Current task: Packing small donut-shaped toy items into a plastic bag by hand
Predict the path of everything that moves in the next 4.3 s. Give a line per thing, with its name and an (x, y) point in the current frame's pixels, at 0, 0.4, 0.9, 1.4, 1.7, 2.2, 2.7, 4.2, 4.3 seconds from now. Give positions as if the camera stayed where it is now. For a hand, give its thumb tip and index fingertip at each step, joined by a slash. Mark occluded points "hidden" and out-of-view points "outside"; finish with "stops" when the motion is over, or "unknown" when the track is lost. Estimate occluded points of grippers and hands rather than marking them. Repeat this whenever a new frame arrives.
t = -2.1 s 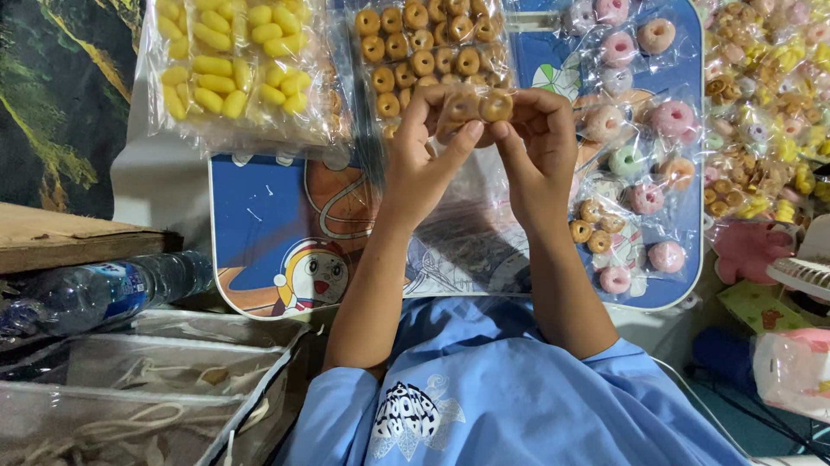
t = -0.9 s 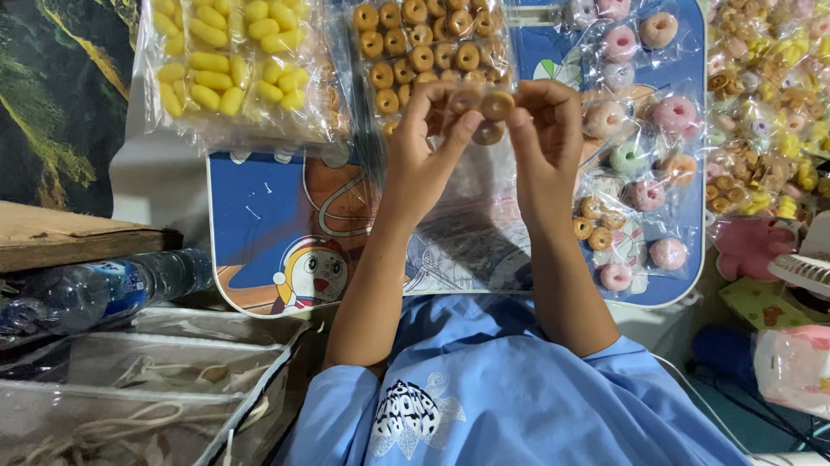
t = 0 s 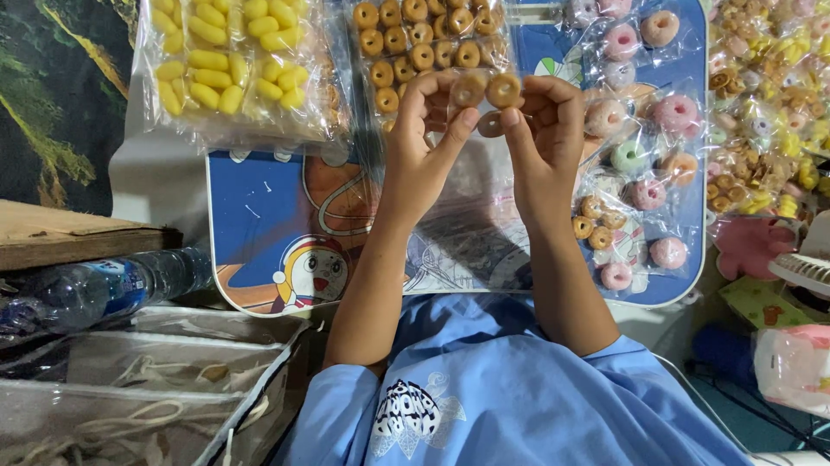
packet of four brown toy donuts: (482, 104) (486, 103) (477, 95) (484, 84) (490, 80) (491, 78) (492, 74) (526, 64) (536, 59)
left hand: (472, 114)/(459, 84) (472, 113)/(463, 87) (452, 104)/(446, 93) (466, 109)/(462, 94) (465, 110)/(457, 94) (461, 107)/(455, 94) (460, 107)/(453, 93) (416, 106)/(413, 90) (423, 134)/(418, 117)
right hand: (508, 110)/(524, 86) (512, 109)/(534, 83) (492, 115)/(510, 88) (504, 111)/(523, 85) (509, 111)/(530, 84) (506, 110)/(529, 81) (501, 111)/(524, 74) (537, 104)/(558, 69) (551, 100)/(568, 67)

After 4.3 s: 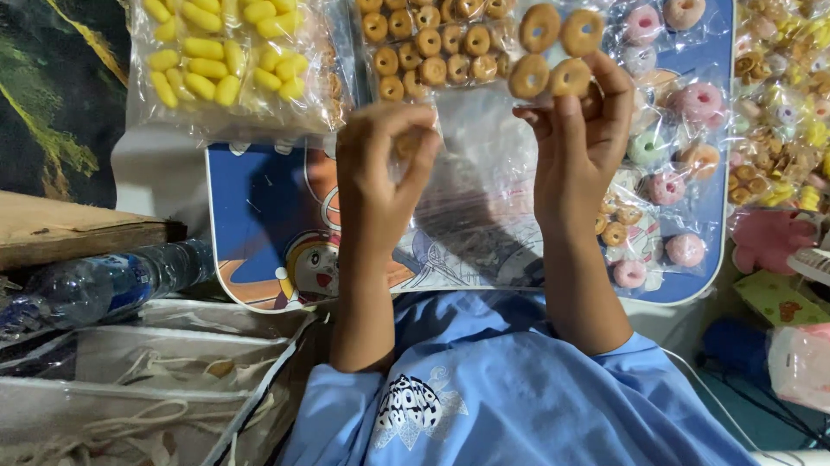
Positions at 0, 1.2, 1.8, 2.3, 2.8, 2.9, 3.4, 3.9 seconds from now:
packet of four brown toy donuts: (555, 52) (467, 202) (430, 158) (425, 147) (418, 139) stops
left hand: (432, 134)/(427, 116) (431, 183)/(424, 182) (427, 180)/(422, 181) (428, 181)/(422, 179) (436, 190)/(423, 177) (437, 190)/(419, 178) (427, 183)/(411, 185) (428, 182)/(411, 186)
right hand: (571, 98)/(589, 61) (494, 224)/(492, 196) (445, 196)/(447, 154) (447, 190)/(452, 134) (446, 200)/(452, 138) (448, 202)/(454, 138) (433, 211)/(432, 145) (445, 221)/(425, 173)

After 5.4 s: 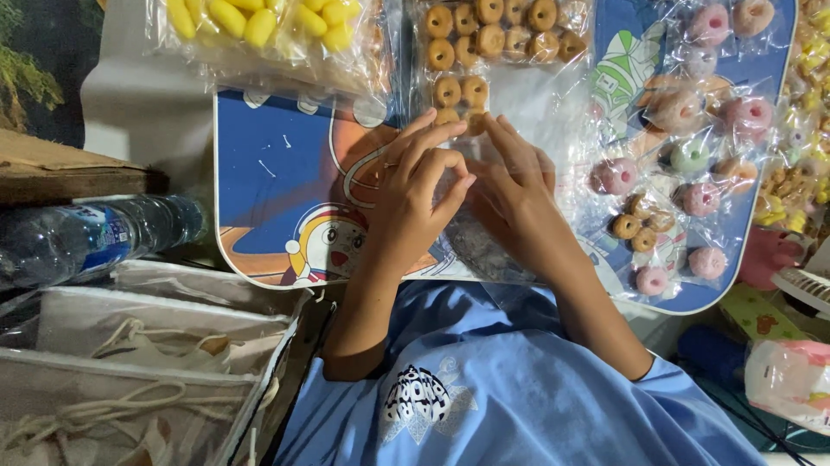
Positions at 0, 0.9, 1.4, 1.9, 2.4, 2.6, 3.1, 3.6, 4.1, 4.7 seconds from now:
left hand: (478, 173)/(462, 173) (478, 174)/(462, 175) (478, 174)/(463, 174) (478, 177)/(464, 175) (483, 183)/(483, 155) (482, 182)/(482, 153) (477, 187)/(484, 152) (505, 184)/(492, 163) (511, 173)/(507, 166) (510, 171)/(506, 164)
right hand: (471, 194)/(464, 159) (478, 175)/(482, 109) (479, 171)/(490, 111) (473, 170)/(491, 111) (476, 173)/(487, 113) (474, 176)/(486, 116) (475, 171)/(487, 115) (546, 237)/(543, 185) (616, 258)/(606, 214) (738, 305)/(739, 262)

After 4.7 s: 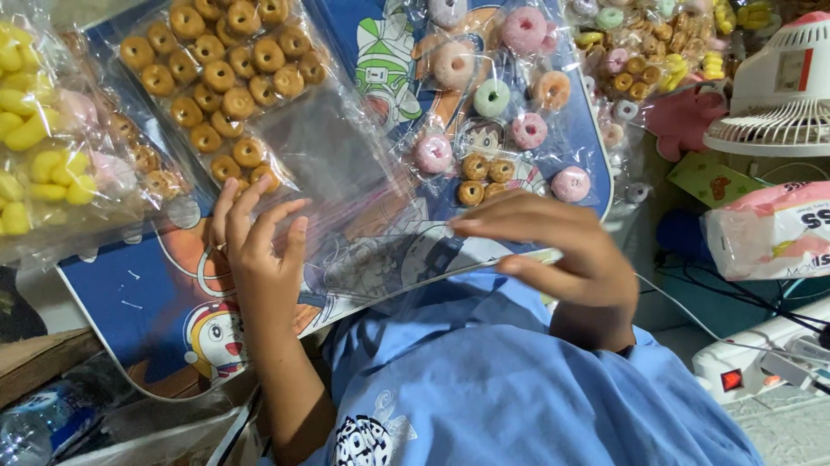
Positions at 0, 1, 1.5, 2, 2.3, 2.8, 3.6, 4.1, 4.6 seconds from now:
right hand: (501, 266)/(474, 228) (631, 69)/(642, 43) (657, 68)/(664, 58) (725, 16)/(736, 1) (727, 15)/outside (607, 13)/outside outside outside outside

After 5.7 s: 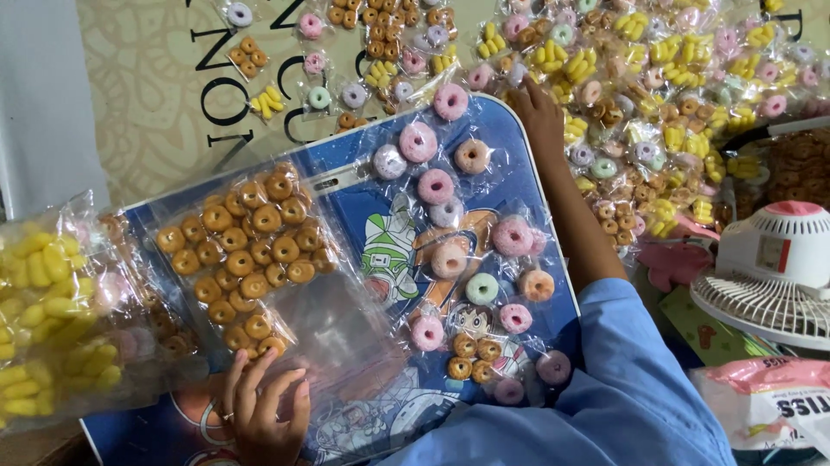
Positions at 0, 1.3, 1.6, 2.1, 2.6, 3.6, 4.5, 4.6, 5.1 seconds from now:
packet of four brown toy donuts: hidden hidden (664, 77) (701, 52) (713, 61) (581, 229) (449, 327) stops
packet of yellow toy bananas: hidden hidden (650, 90) (673, 74) (671, 83) hidden hidden hidden hidden
right hand: (508, 106)/(513, 88) (618, 110)/(621, 92) (657, 94)/(658, 71) (712, 82)/(721, 66) (708, 84)/(733, 84) (682, 197)/(647, 156) (523, 43)/(522, 28) (508, 49)/(505, 38) (540, 55)/(537, 42)

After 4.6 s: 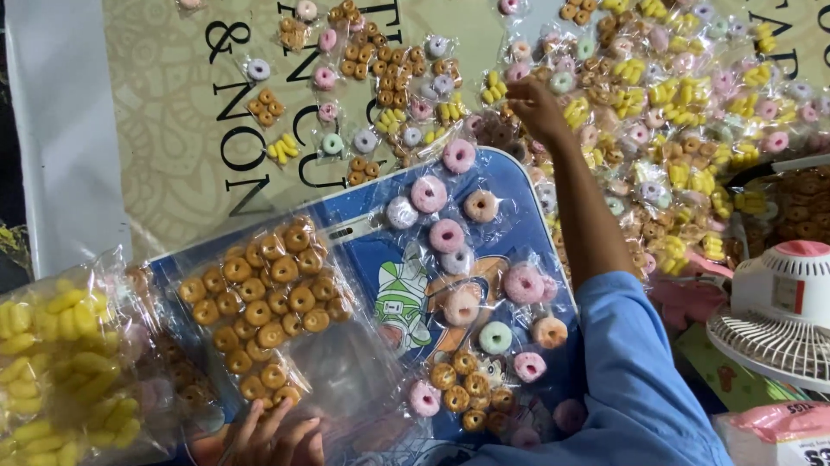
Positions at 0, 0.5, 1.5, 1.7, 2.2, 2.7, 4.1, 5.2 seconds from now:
bunch of brown toy donut packets: hidden (534, 116) (523, 119) (537, 95) (591, 72) (622, 121) (492, 367) (492, 367)
left hand: (312, 436)/(309, 424) (317, 450)/(321, 437) (314, 435)/(309, 427) (314, 435)/(309, 428) (315, 431)/(313, 423) (314, 433)/(316, 423) (320, 424)/(314, 415) (312, 435)/(327, 436)
right hand: (511, 103)/(508, 93) (542, 106)/(538, 93) (511, 129)/(526, 108) (532, 109)/(546, 91) (596, 81)/(609, 70) (632, 132)/(636, 106) (426, 91)/(412, 68) (465, 114)/(471, 67)

